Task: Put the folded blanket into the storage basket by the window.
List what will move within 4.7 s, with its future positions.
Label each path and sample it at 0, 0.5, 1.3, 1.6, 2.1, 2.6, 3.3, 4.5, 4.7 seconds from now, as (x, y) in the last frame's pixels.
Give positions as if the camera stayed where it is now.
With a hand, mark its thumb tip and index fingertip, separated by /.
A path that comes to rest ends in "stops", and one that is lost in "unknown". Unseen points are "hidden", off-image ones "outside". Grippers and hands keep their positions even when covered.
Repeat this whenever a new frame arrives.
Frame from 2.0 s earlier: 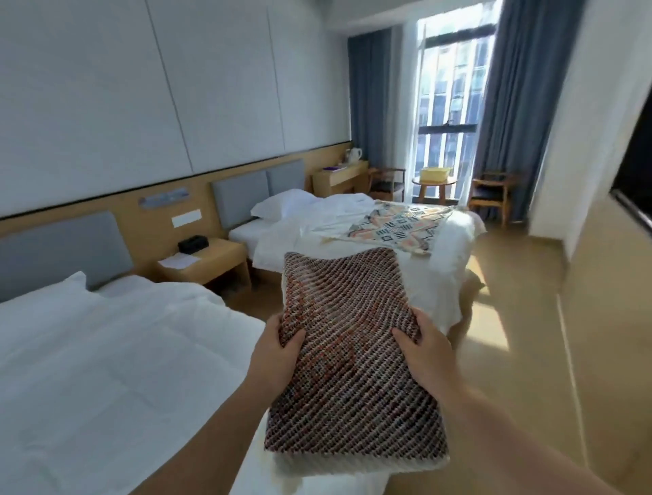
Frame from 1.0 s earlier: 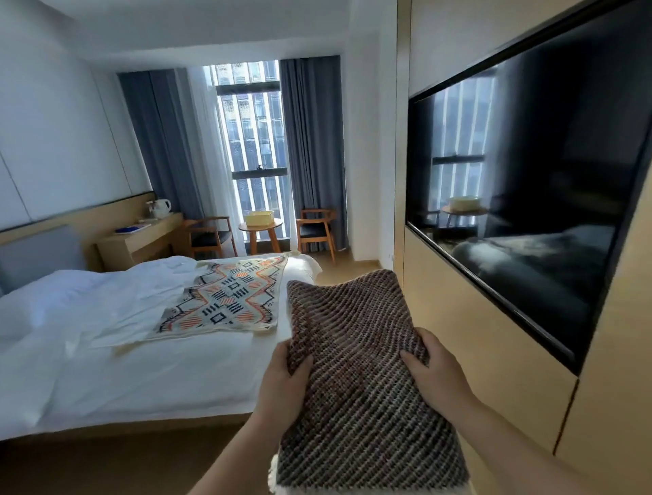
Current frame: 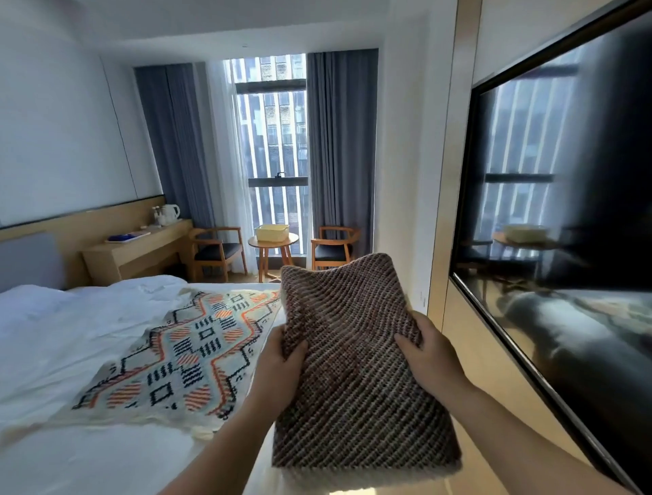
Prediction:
folded brown woven blanket: (354, 365) (330, 270) (361, 229) (359, 223) (345, 209) (333, 204) (313, 198) (287, 193) (283, 195)
left hand: (305, 342)/(301, 327) (305, 256)/(302, 248) (343, 224)/(340, 219) (343, 218)/(340, 215) (333, 205)/(331, 202) (322, 204)/(321, 201) (303, 202)/(300, 200) (279, 195)/(278, 193) (276, 196)/(274, 196)
right hand: (397, 334)/(400, 310) (358, 256)/(364, 247) (375, 221)/(377, 215) (371, 215)/(372, 210) (354, 203)/(356, 199) (339, 203)/(340, 199) (316, 200)/(314, 198) (291, 195)/(290, 193) (287, 196)/(287, 194)

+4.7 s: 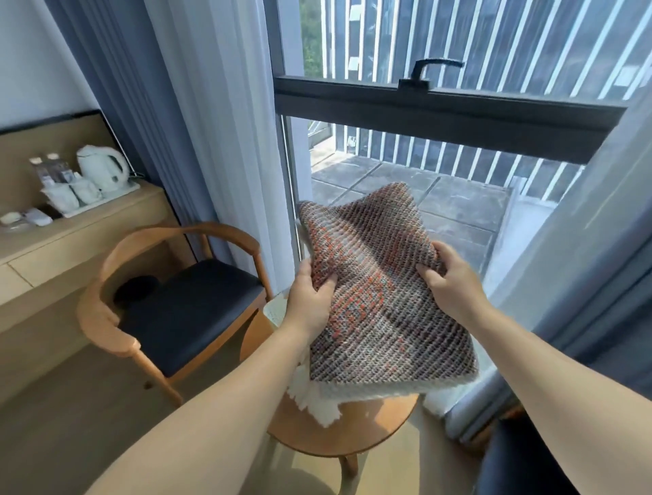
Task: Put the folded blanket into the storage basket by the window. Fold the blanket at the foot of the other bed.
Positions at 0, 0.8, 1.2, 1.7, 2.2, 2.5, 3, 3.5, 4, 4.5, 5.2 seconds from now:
folded brown woven blanket: (380, 294) (349, 254) (331, 312) (325, 325) (328, 329) (326, 314) (306, 348) hidden hidden hidden hidden
left hand: (336, 271)/(327, 257) (321, 261)/(310, 256) (308, 323)/(296, 326) (328, 347)/(319, 326) (346, 358)/(321, 337) (318, 329)/(297, 318) (146, 327)/(115, 313) outside unknown
right hand: (419, 268)/(421, 246) (368, 239)/(367, 229) (343, 290)/(341, 279) (354, 321)/(334, 307) (354, 335)/(349, 319) (335, 308)/(328, 295) (196, 304)/(187, 280) outside unknown

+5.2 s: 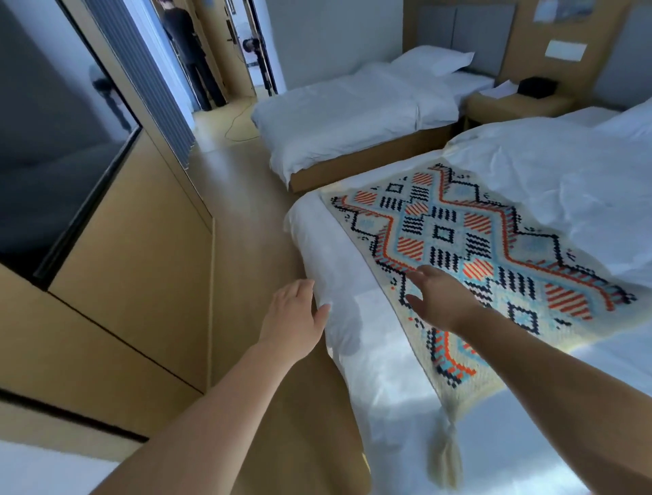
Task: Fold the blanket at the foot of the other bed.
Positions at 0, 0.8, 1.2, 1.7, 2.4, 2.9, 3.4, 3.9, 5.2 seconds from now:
geometric patterned tasseled blanket: (448, 240) (448, 240) (448, 240) (448, 240) (448, 240) (478, 268) (443, 257) (442, 250) (425, 280)
left hand: (326, 297)/(309, 272) (350, 214)/(356, 198) (389, 213)/(403, 198) (481, 230)/(493, 216) (533, 249)/(557, 240) (547, 241)/(568, 229) (482, 234)/(493, 238) (431, 254)/(442, 257) (384, 295)/(395, 295)
right hand: (406, 296)/(408, 274) (420, 251)/(434, 247) (453, 275)/(476, 273) (542, 277)/(556, 271) (624, 297)/(647, 280) (627, 313)/(621, 313) (573, 318)/(582, 327) (532, 367)/(530, 372) (457, 423)/(460, 429)

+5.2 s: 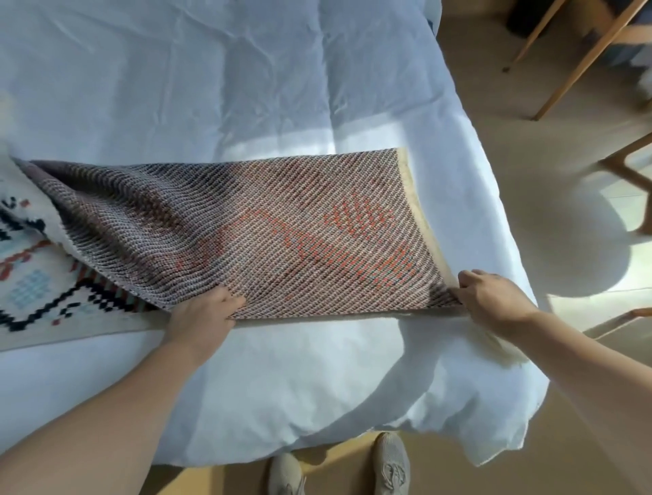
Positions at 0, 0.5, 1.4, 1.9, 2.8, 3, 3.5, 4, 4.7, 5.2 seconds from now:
geometric patterned tasseled blanket: (224, 240) (215, 239) (214, 225) (214, 225) (174, 245) (173, 242) (133, 243) (93, 233) (110, 252) (142, 248)
left hand: (233, 321)/(240, 301) (265, 318)/(256, 286) outside outside outside outside outside outside outside (26, 334)/(50, 298)
right hand: (465, 302)/(465, 302) (372, 303)/(383, 278) outside/(0, 258) outside outside outside outside outside (21, 352)/(17, 323) (143, 311)/(146, 301)

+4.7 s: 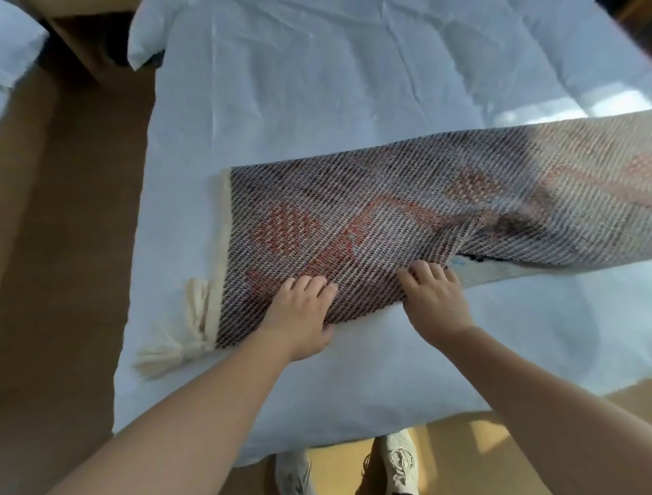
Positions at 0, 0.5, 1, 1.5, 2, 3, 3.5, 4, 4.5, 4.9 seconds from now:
geometric patterned tasseled blanket: (464, 209) (469, 208) (484, 210) (459, 213) (412, 220) (509, 208) (551, 200) (609, 186) (589, 186) (602, 172)
left hand: (334, 322)/(335, 282) (421, 286)/(433, 252) (419, 278)/(401, 254) (246, 260)/(218, 253) (201, 234)/(199, 241) (610, 269)/(594, 225) outside outside outside outside
right hand: (419, 303)/(409, 277) (508, 261)/(504, 253) (528, 263)/(521, 249) (371, 265)/(380, 230) (297, 269)/(310, 235) outside/(640, 234) outside outside outside outside

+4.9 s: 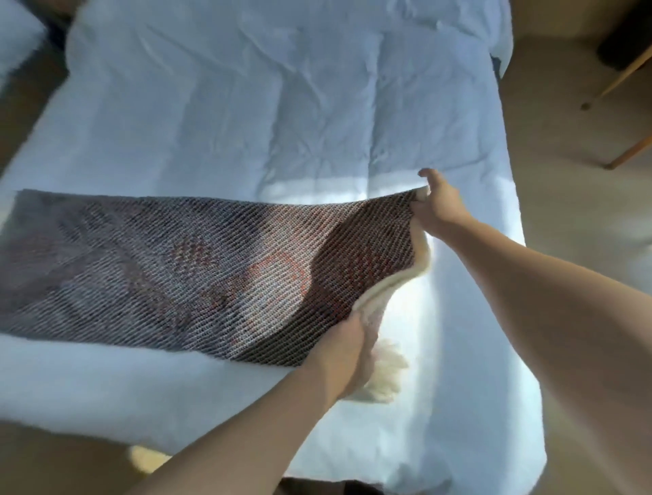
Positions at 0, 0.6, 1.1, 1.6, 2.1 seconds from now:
geometric patterned tasseled blanket: (204, 278) (128, 286) (5, 303) (2, 278) (11, 287)
left hand: (371, 367)/(373, 356) (89, 404)/(124, 364) outside outside outside
right hand: (421, 201)/(419, 180) (276, 122)/(264, 122) outside outside outside

